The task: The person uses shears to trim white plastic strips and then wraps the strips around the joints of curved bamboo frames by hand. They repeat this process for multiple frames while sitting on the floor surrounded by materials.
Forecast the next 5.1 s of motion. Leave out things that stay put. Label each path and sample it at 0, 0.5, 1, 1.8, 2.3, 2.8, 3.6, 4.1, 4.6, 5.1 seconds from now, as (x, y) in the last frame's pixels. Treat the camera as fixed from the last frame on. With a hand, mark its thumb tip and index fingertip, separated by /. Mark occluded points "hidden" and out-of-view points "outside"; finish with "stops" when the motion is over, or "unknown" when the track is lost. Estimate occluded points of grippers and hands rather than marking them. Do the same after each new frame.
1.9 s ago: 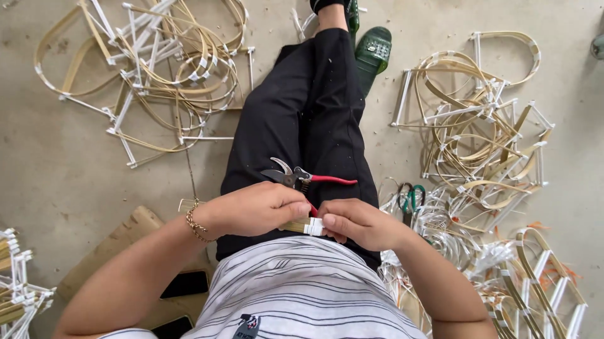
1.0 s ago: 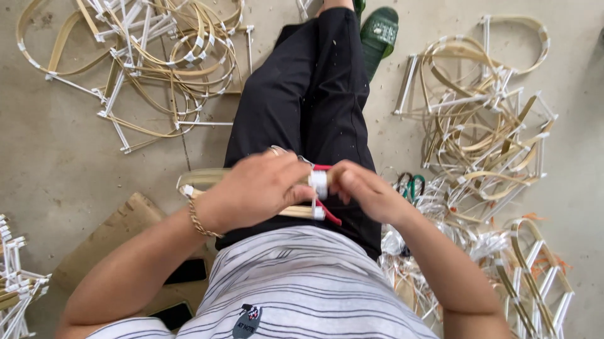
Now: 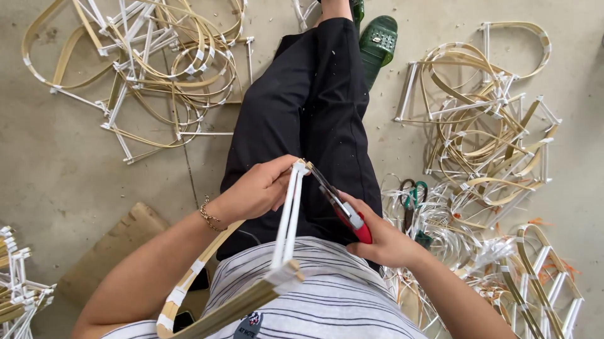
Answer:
red-handled pruning shears: (340, 204) (345, 202) (364, 169) (345, 162) (338, 178) (334, 183) stops
curved bamboo frame with white crossbar: (241, 254) (260, 251) (267, 196) (272, 198) (230, 138) (260, 186) (258, 217) (255, 214) (257, 213) (269, 182)
left hand: (297, 174)/(311, 173) (308, 183)/(320, 187) (269, 142)/(276, 129) (319, 167)/(320, 171) (270, 99)/(275, 93) (284, 160)/(303, 141) (307, 217)/(299, 214) (309, 224)/(302, 216) (311, 218)/(302, 212) (307, 172)/(304, 148)
right hand: (348, 251)/(338, 198) (348, 240)/(341, 189) (342, 209)/(339, 175) (331, 201)/(324, 162) (346, 205)/(358, 166) (332, 188)/(324, 175) (332, 203)/(319, 216) (326, 213)/(336, 230) (324, 212)/(326, 226) (338, 198)/(336, 176)

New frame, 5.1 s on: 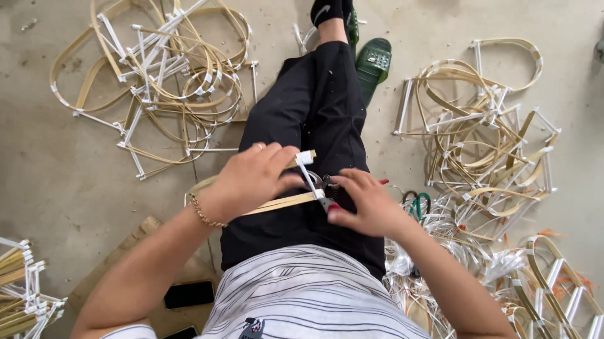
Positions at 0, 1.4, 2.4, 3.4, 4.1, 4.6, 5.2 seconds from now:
red-handled pruning shears: (328, 193) (348, 208) (317, 213) stops
curved bamboo frame with white crossbar: (260, 186) (269, 260) (156, 98) (175, 124) stops
curved bamboo frame with white crossbar: (434, 109) (434, 109) (434, 109) (375, 160) (330, 163) (387, 159) (327, 172)
left hand: (301, 178)/(297, 155) (308, 192)/(319, 192) (164, 127)/(126, 120) (320, 138)/(312, 111) (279, 123)/(285, 107) (332, 215)/(338, 173) (306, 170)/(308, 143)
right hand: (335, 203)/(333, 182) (354, 248)/(346, 197) (376, 162)/(384, 146) (428, 158)/(437, 159) (369, 212)/(394, 203) (425, 164)/(437, 137) (377, 176)/(391, 150)

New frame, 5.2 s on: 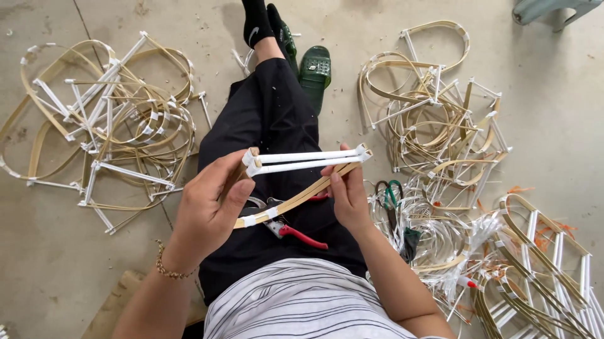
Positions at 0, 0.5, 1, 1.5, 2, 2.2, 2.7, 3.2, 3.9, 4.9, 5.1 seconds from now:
red-handled pruning shears: (278, 221) (278, 221) (275, 217) (322, 181) (322, 187) (296, 219) (319, 185) (304, 214) (292, 191) (275, 216) (275, 216)
curved bamboo frame with white crossbar: (293, 181) (282, 176) (231, 159) (174, 248) (212, 287) (221, 290) (205, 284) (226, 283) (185, 225) (138, 158) (138, 158)
curved bamboo frame with white crossbar: (394, 89) (394, 89) (394, 89) (394, 89) (394, 89) (394, 89) (394, 89) (394, 89) (394, 89) (389, 91) (335, 107)
left hand: (252, 181)/(251, 155) (239, 171)/(245, 163) (228, 168)/(215, 138) (209, 160)/(229, 153) (255, 199)/(262, 209) (259, 202)/(267, 214) (254, 197)/(269, 194) (264, 202)/(279, 200) (208, 175)/(224, 170) (200, 169)/(188, 155) (264, 146)/(253, 110)
right hand: (337, 174)/(345, 147) (328, 175)/(331, 153) (299, 244)/(291, 190) (329, 215)/(317, 195) (323, 227)/(318, 207) (320, 234)/(312, 215) (324, 231)/(316, 196) (320, 251)/(302, 200) (309, 222)/(301, 193) (361, 129)/(366, 121) (365, 137)/(361, 123)

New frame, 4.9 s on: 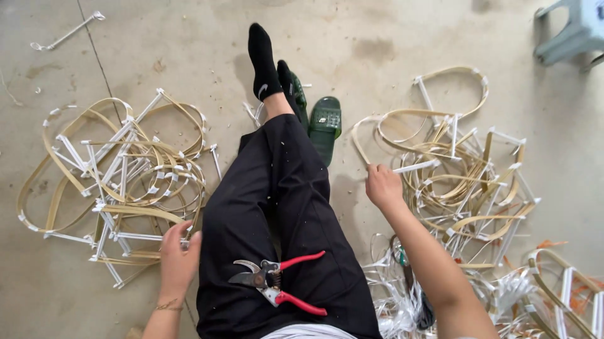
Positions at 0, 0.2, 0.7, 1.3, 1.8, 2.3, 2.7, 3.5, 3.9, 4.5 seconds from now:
curved bamboo frame with white crossbar: (394, 146) (331, 190) (230, 240) (182, 318) (353, 303) (357, 307) (297, 270) (260, 337) outside outside
left hand: (200, 233)/(188, 219) (260, 222)/(247, 191) (214, 229)/(224, 206) (242, 244)/(246, 229) (262, 334)/(266, 301) outside/(311, 320) (257, 305)/(263, 279) (219, 242)/(215, 231) (208, 246)/(210, 226) outside/(254, 332)
right hand: (367, 180)/(372, 172) (367, 209)/(362, 194) (343, 290)/(348, 232) (291, 325)/(288, 310) (344, 256)/(335, 237) (317, 250)/(317, 241) (330, 245)/(329, 226) (329, 298)/(327, 275) (321, 306)/(321, 280) (274, 330)/outside

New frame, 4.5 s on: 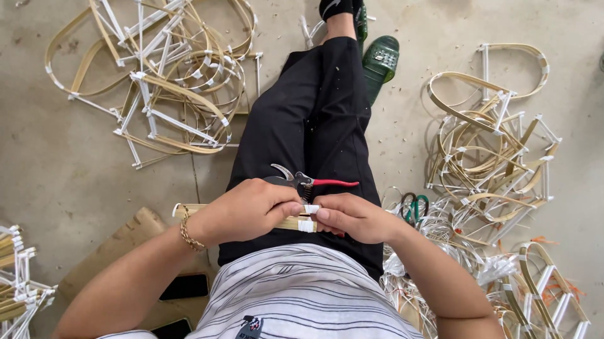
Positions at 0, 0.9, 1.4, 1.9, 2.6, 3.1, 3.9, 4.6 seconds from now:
red-handled pruning shears: (304, 184) (304, 184) (311, 187) (346, 201) (349, 181) (372, 146) (325, 209) (326, 206)
curved bamboo frame with white crossbar: (250, 215) (253, 199) (232, 206) (257, 255) (255, 230) (286, 189) (219, 165) (168, 146)
left hand: (298, 211)/(298, 210) (297, 201)/(292, 188) (252, 118)/(266, 98) (300, 179)/(315, 180) (307, 174)/(317, 178) (259, 157)/(282, 138) unknown
right hand: (319, 211)/(322, 228) (322, 202)/(321, 208) (329, 209)/(331, 172) (348, 247)/(339, 191) (342, 221)/(338, 199) (337, 174)/(336, 160) (315, 229)/(323, 192) (417, 180)/(423, 176)

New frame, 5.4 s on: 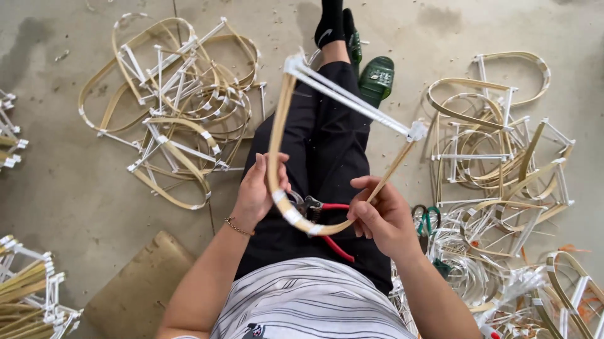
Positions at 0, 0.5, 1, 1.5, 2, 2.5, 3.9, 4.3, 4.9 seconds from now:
red-handled pruning shears: (313, 215) (313, 215) (313, 215) (313, 215) (313, 215) (313, 215) (313, 215) (313, 210) (342, 213)
curved bamboo frame with white crossbar: (335, 151) (333, 149) (394, 187) (332, 163) (321, 178) (265, 203) (257, 217) (268, 214) (248, 239)
left hand: (263, 156)/(284, 161) (281, 173)/(288, 158) (312, 222)/(310, 194) (292, 165)/(270, 123) (268, 133)/(259, 108) (289, 185)/(298, 172) (302, 230)/(302, 191) (292, 187)/(300, 175) (290, 180)/(302, 164)
right hand: (361, 206)/(356, 182) (354, 215)/(354, 187) (383, 176)/(385, 152) (360, 190)/(361, 169) (352, 214)/(355, 183) (371, 200)/(364, 192) (335, 246)/(337, 208) (336, 235)/(341, 192) (354, 251)/(350, 204)

